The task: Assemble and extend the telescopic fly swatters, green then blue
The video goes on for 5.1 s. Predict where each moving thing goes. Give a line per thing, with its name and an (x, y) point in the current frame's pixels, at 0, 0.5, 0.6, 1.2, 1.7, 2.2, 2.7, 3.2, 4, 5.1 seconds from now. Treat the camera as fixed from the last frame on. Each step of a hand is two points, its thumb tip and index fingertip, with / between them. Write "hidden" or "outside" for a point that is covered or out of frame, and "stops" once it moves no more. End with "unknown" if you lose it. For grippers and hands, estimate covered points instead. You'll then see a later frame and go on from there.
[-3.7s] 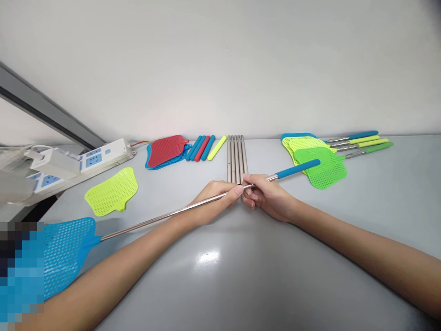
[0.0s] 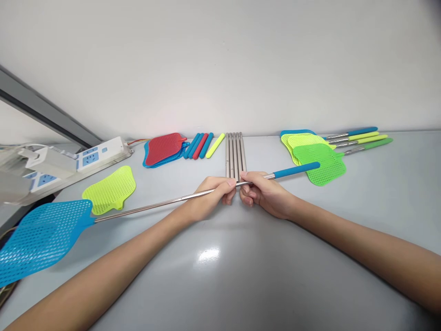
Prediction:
blue telescopic fly swatter: (156, 205) (157, 210) (157, 211) (157, 214) (158, 216) stops

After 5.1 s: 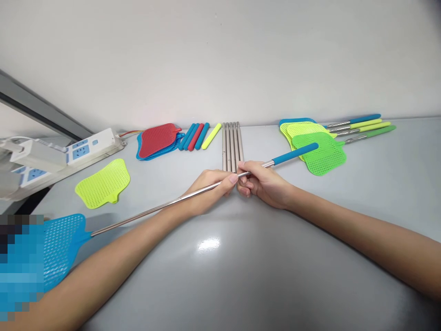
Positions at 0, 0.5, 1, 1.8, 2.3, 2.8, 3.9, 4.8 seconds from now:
blue telescopic fly swatter: (152, 211) (151, 211) (146, 198) (144, 194) (149, 197) (151, 198) (152, 208) (153, 210)
left hand: (238, 176)/(232, 199) (236, 175)/(230, 198) (229, 171)/(227, 196) (226, 171)/(225, 194) (229, 172)/(226, 194) (231, 172)/(226, 194) (234, 174)/(226, 197) (234, 174)/(226, 197)

